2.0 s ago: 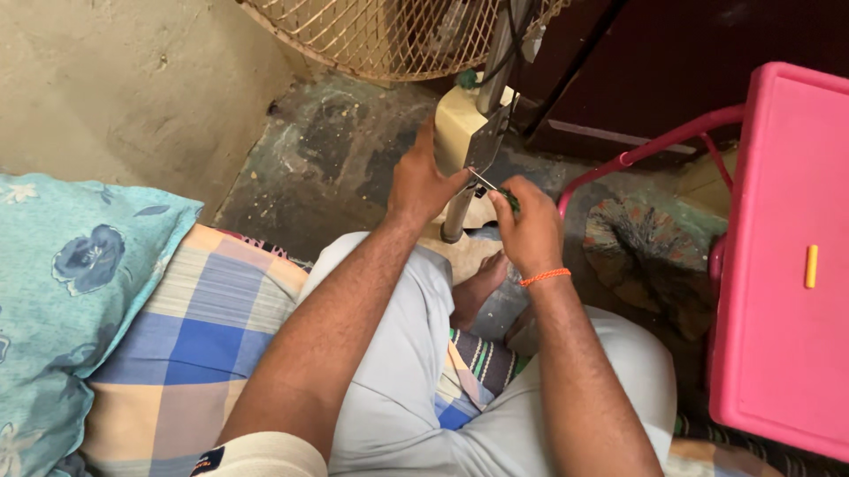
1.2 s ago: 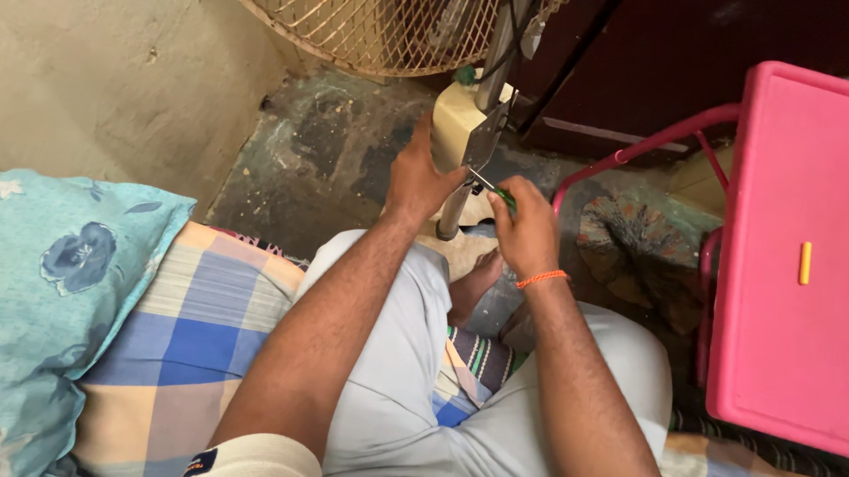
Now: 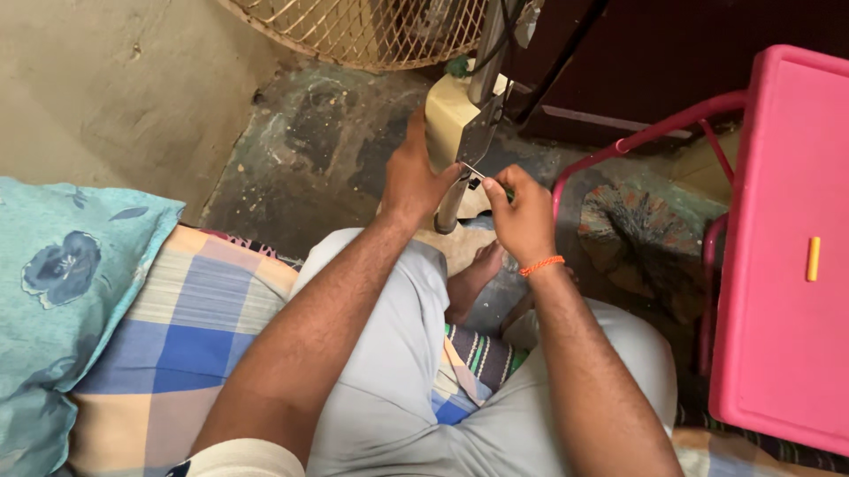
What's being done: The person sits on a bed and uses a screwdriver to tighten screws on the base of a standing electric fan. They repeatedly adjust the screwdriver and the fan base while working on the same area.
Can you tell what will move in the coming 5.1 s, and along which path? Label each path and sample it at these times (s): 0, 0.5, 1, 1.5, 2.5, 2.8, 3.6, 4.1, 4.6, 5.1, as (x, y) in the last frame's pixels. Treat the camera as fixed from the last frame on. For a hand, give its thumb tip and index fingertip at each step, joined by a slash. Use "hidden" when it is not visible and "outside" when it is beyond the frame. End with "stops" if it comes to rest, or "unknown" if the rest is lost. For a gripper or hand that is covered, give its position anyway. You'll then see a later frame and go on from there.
small green-handled screwdriver: (492, 183) (491, 183) (693, 319) outside stops
long yellow and green screwdriver: hidden hidden outside outside (549, 240) (536, 215) (535, 208) (540, 206) (540, 209) (543, 202)
left hand: (461, 167)/(422, 103) (463, 160)/(421, 97) (476, 163)/(424, 97) (467, 163)/(417, 98) (458, 154)/(465, 140) (489, 154)/(504, 152) (501, 160)/(511, 154) (497, 155)/(504, 150) stops
right hand: (487, 181)/(497, 187) (493, 176)/(487, 198) (712, 356)/(709, 324) outside (547, 280)/(550, 269) (552, 269)/(559, 261) (548, 262)/(560, 251) (582, 262)/(588, 250) (583, 262)/(582, 256) (608, 251)/(582, 260)

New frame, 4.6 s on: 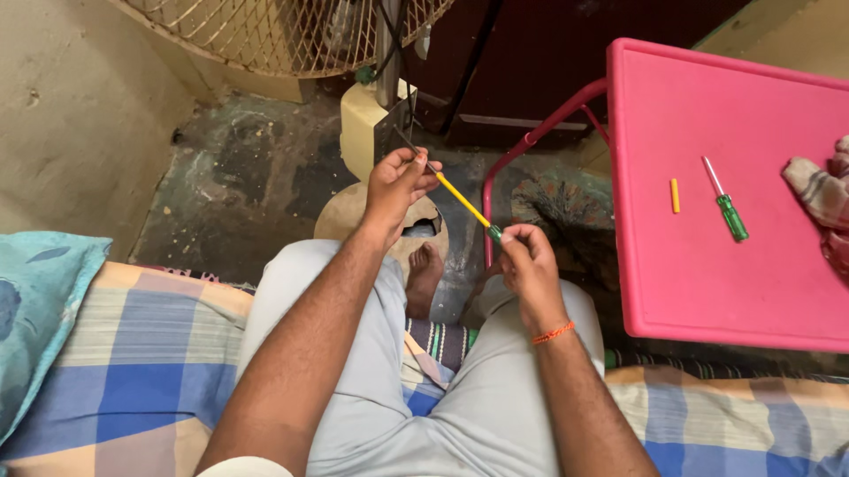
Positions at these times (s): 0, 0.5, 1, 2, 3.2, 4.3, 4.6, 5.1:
long yellow and green screwdriver: (460, 197) (462, 191) (463, 195) (454, 201) (454, 198) (467, 192) (465, 200) (456, 215)
left hand: (420, 157)/(425, 155) (422, 154)/(424, 154) (419, 156)/(424, 149) (420, 159)/(418, 151) (420, 157)/(414, 137) (420, 158)/(421, 142) (434, 168)/(444, 165) (434, 180)/(434, 189)
right hand: (506, 239)/(505, 235) (523, 225)/(505, 237) (504, 241)/(507, 236) (495, 245)/(494, 254) (492, 241)/(495, 251) (524, 225)/(509, 239) (511, 240)/(515, 239) (482, 255)/(486, 253)

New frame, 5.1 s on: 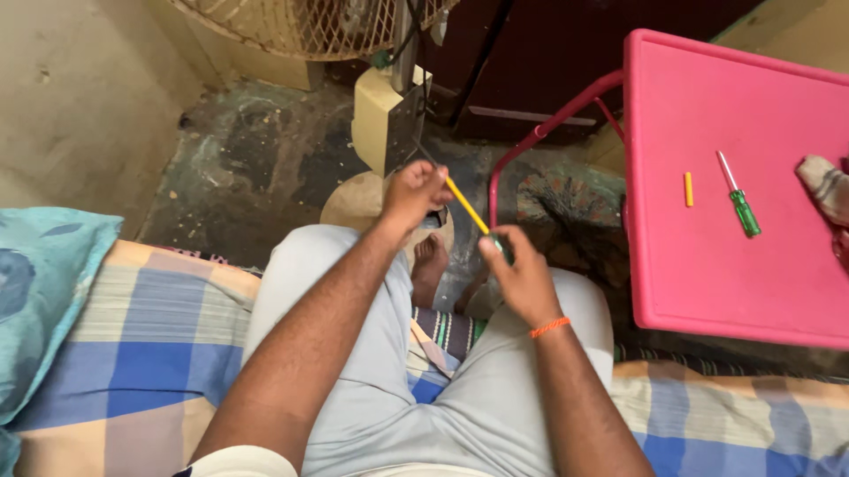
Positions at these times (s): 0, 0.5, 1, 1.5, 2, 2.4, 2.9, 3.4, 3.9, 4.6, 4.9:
long yellow and green screwdriver: (464, 204) (459, 215) (456, 211) (453, 214) (449, 212) (449, 212) (455, 205) (453, 205) (454, 206) (458, 205) (447, 208)
left hand: (443, 171)/(442, 180) (436, 187)/(438, 192) stops
right hand: (489, 243)/(493, 242) (479, 251)/(485, 241) (476, 245)/(483, 231) (472, 229)/(465, 242) (459, 236)/(471, 239) (471, 228)/(466, 232) (480, 246)/(490, 244) (479, 244)/(489, 233) (473, 240)/(485, 225) (485, 233)/(487, 235) (465, 242)/(478, 226)

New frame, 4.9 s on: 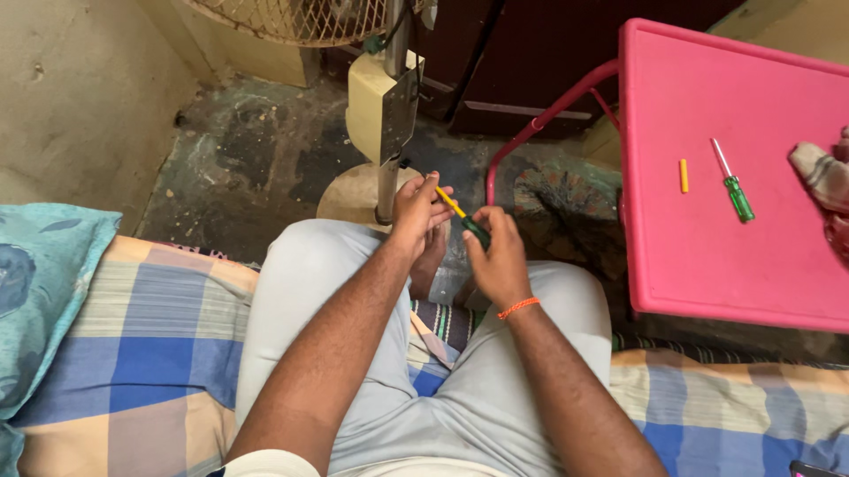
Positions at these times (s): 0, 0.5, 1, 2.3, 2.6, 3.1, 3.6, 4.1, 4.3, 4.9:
left hand: (433, 176)/(436, 181) (426, 173)/(430, 171) (424, 174)/(429, 170) (424, 171)/(428, 165) stops
right hand: (466, 234)/(479, 217) (476, 235)/(483, 225) (476, 234)/(484, 216) (494, 222)/(491, 224) (494, 222)/(493, 221) (492, 222)/(493, 219) (495, 217)/(503, 206) (491, 223)/(500, 204) (495, 224)/(497, 219) (490, 228)/(497, 209)

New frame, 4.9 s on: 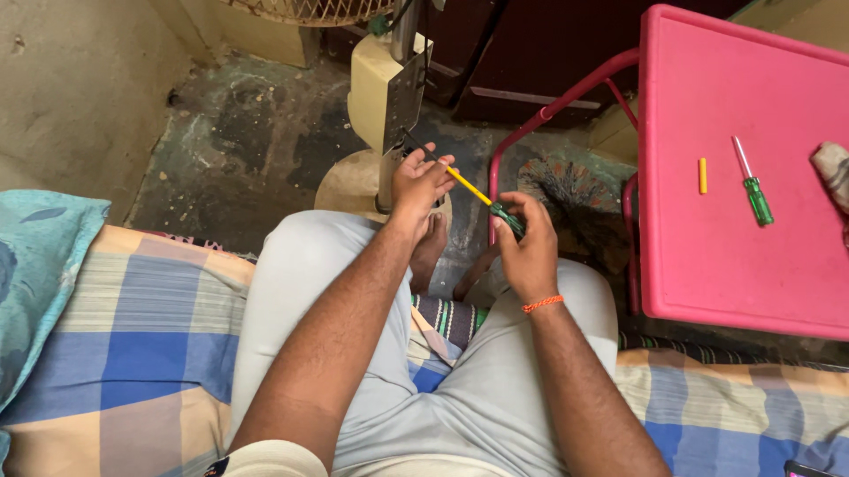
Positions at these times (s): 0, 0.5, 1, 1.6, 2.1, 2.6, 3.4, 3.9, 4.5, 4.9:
long yellow and green screwdriver: (464, 183) (466, 182) (464, 181) (461, 189) (461, 189) (458, 188) (410, 179) (371, 182) (377, 186) (380, 186)
left hand: (442, 163)/(432, 147) (442, 165)/(431, 148) (440, 163)/(430, 145) (444, 165)/(430, 149) (442, 163)/(431, 147) (440, 164)/(430, 148) (393, 139)/(402, 133) (353, 139)/(362, 134) (363, 146)/(373, 140) (365, 147)/(375, 140)
right hand: (499, 219)/(506, 199) (498, 216)/(507, 197) (496, 219)/(509, 191) (492, 215)/(493, 218) (488, 215)/(490, 206) (485, 213)/(486, 206) (456, 200)/(453, 198) (405, 134)/(403, 142) (397, 129)/(400, 133) (399, 131)/(401, 133)

